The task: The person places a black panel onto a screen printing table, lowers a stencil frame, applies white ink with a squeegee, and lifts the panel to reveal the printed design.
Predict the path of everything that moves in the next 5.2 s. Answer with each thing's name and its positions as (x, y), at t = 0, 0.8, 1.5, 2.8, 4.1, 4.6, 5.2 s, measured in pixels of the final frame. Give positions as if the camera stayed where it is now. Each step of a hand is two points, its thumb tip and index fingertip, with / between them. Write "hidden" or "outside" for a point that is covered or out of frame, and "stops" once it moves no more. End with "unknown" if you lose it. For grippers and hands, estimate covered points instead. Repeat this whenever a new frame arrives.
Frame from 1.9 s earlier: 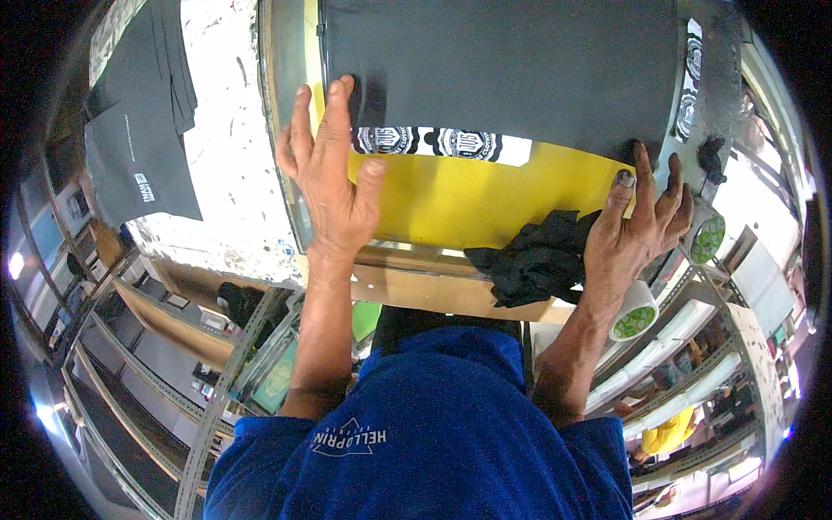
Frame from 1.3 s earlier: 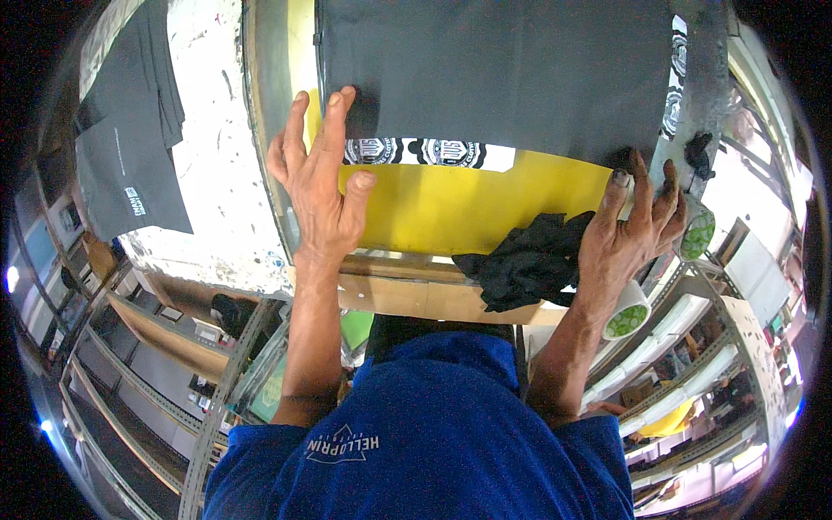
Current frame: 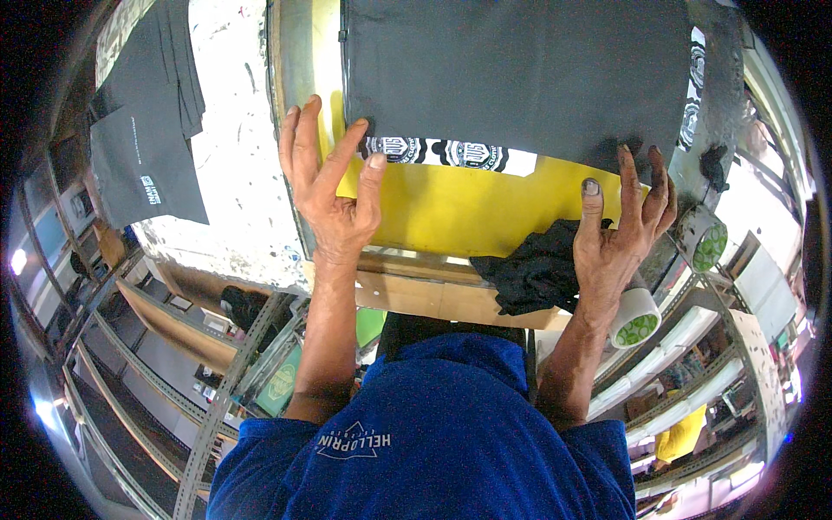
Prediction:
black rectangular panel: (524, 71) (519, 68) (513, 69) (504, 68) stops
left hand: (375, 154)/(363, 121) (374, 147)/(355, 112) (367, 147)/(351, 114) (343, 146)/(336, 112) (353, 149)/(351, 124) stops
right hand: (590, 181)/(622, 149) (570, 184)/(605, 145) (578, 185)/(608, 149) unknown

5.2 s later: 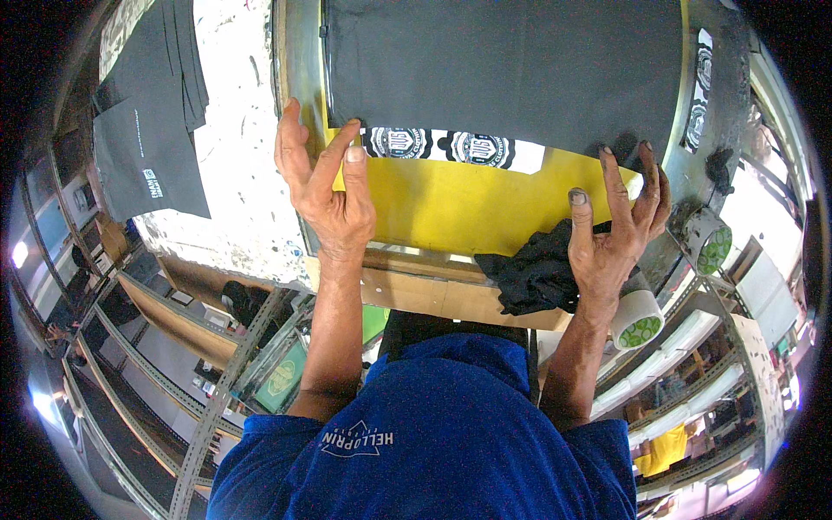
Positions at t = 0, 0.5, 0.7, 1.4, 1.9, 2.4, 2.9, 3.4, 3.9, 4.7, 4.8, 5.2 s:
black-and-white logo sticker strip: (451, 146) (451, 146) (451, 146) (451, 146) (451, 146) (451, 146) (451, 146) (450, 146) (449, 146) (446, 146) (446, 147) (437, 176)
left hand: (353, 146)/(354, 123) (372, 153)/(362, 116) (384, 153)/(376, 119) (385, 155)/(379, 119) (391, 159)/(385, 120) (394, 161)/(387, 124) (364, 160)/(347, 137) (377, 156)/(359, 152) (372, 148)/(355, 152) (371, 140)/(358, 154) (369, 141)/(359, 154) (367, 146)/(360, 158)

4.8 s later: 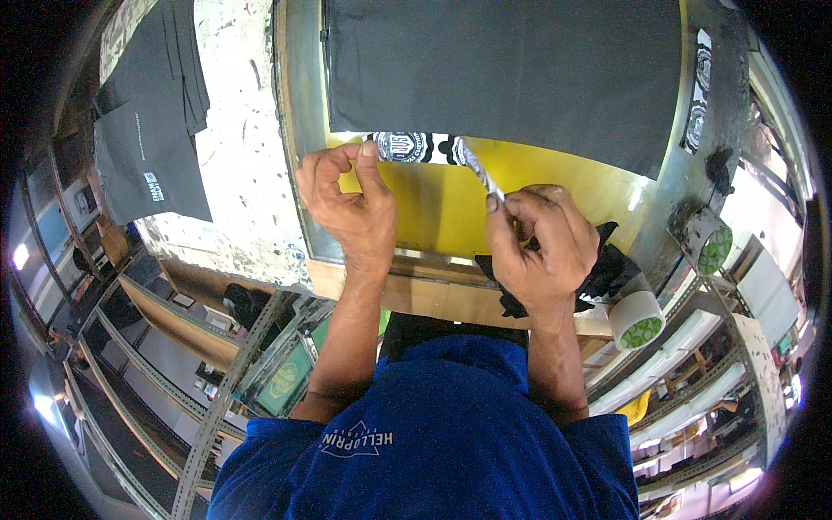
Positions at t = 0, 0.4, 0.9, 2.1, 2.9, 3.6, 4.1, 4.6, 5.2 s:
black-and-white logo sticker strip: (447, 149) (439, 179) (489, 177) (512, 159) stops
left hand: (371, 144)/(360, 157) (369, 149)/(361, 161) (396, 163)/(389, 171) (430, 149)/(420, 157) stops
right hand: (494, 203)/(508, 208) (489, 240)/(508, 240) (572, 204)/(584, 212) (587, 178)/(589, 190) stops

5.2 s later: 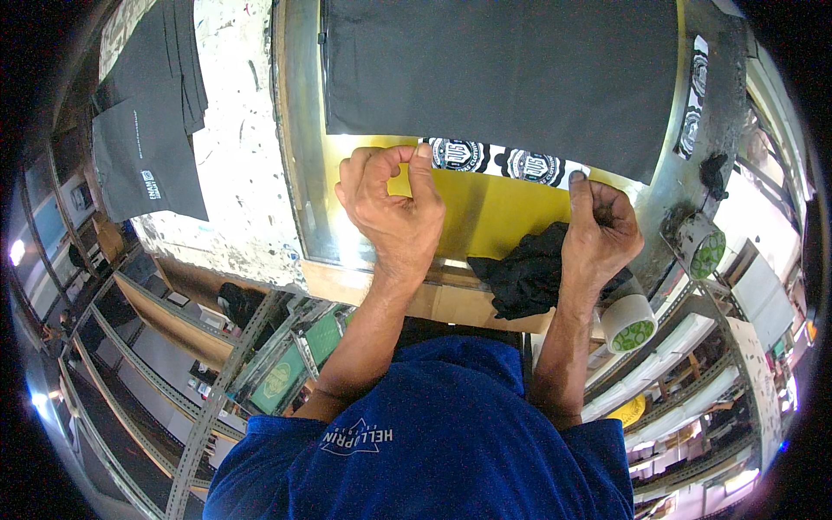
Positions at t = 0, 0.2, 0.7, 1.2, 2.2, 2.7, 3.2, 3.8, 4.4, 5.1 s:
left hand: (425, 153)/(415, 159) (425, 152)/(415, 160) (421, 150)/(411, 160) (425, 151)/(412, 160) (404, 142)/(346, 123) (362, 74)/(332, 28) (388, 77)/(355, 32) (409, 67)/(381, 21) (406, 68)/(375, 20) (404, 76)/(372, 28)
right hand: (579, 178)/(582, 191) (577, 178)/(581, 191) (578, 178)/(581, 191) (577, 176)/(580, 191) (722, 274)/(749, 276) unknown

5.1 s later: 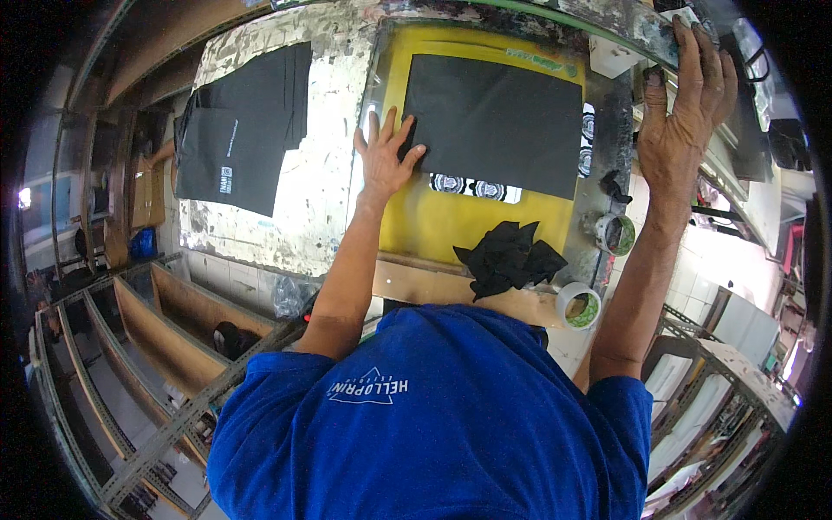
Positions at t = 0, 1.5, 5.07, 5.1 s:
black-and-white logo sticker strip: (588, 140) (588, 140) (601, 151) (596, 147)
left hand: (423, 148)/(410, 119) (483, 215)/(471, 178) (567, 147)/(571, 123) (571, 149)/(575, 124)
right hand: (646, 69)/(667, 26) (638, 68)/(671, 27) (613, 112)/(613, 104) (612, 111)/(611, 104)

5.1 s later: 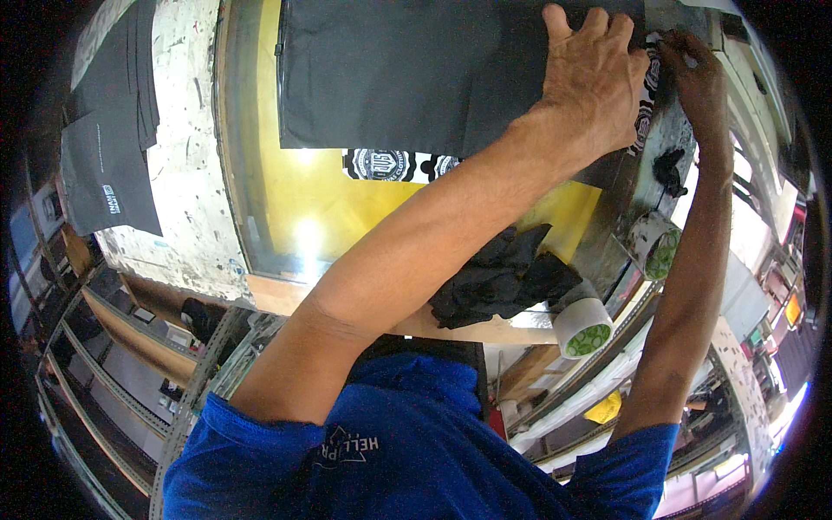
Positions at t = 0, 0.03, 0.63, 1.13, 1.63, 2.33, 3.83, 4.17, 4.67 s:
black-and-white logo sticker strip: (649, 97) (642, 88) (695, 134) (647, 87) (643, 84) (649, 86) (643, 88) stops
right hand: (664, 40)/(661, 27) (662, 37)/(658, 25) (737, 116)/(737, 88) (665, 67)/(671, 40) (658, 61)/(671, 44) (664, 75)/(660, 59) (660, 80)/(659, 77) (651, 77)/(662, 79) (655, 58)/(675, 69)

